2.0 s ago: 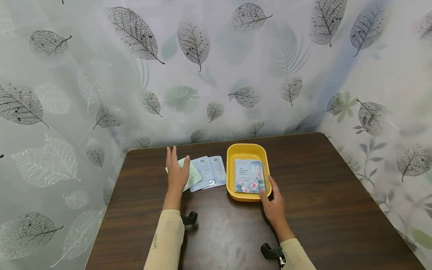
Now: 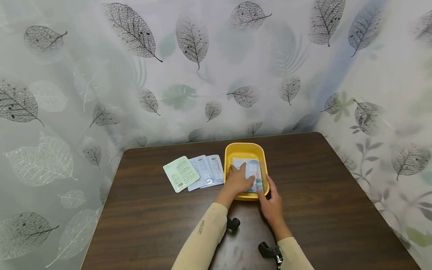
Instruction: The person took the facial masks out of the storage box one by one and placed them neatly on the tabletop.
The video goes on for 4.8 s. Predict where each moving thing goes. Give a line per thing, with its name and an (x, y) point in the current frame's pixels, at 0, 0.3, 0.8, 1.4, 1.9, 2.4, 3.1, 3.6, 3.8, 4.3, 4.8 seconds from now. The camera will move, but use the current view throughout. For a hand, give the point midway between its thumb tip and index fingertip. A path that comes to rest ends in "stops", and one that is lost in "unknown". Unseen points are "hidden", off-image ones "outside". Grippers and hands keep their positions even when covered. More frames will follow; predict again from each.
light blue floral facial mask packet: (247, 175) (247, 176) (248, 172) (250, 172) (249, 170) (249, 165) (230, 149) (207, 139) (197, 138) (180, 147) (173, 158)
left hand: (251, 169) (251, 169) (251, 167) (250, 165) (249, 164) (247, 161) (226, 146) (200, 139) (189, 139) (171, 147) (165, 158)

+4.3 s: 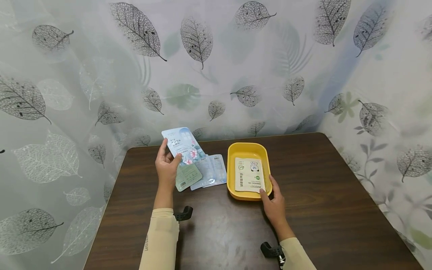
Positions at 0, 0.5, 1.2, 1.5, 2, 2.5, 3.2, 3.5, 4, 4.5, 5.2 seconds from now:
light blue floral facial mask packet: (184, 146) (176, 157) (171, 170) (171, 172) stops
left hand: (175, 146) (168, 157) (163, 170) (166, 172) (167, 174) unknown

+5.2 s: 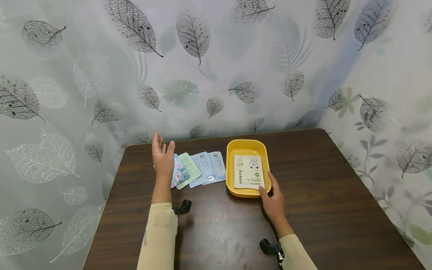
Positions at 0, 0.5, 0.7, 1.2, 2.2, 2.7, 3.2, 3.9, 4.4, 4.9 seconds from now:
cream facial mask packet with cartoon print: (248, 172) (248, 172) (248, 172) (248, 172) (249, 171) (250, 169) (250, 164) (226, 146) (208, 149) (204, 169)
left hand: (166, 136) (203, 133) (217, 134) (241, 149) (248, 157) (251, 159) (247, 155) (219, 137) (200, 140) (197, 159)

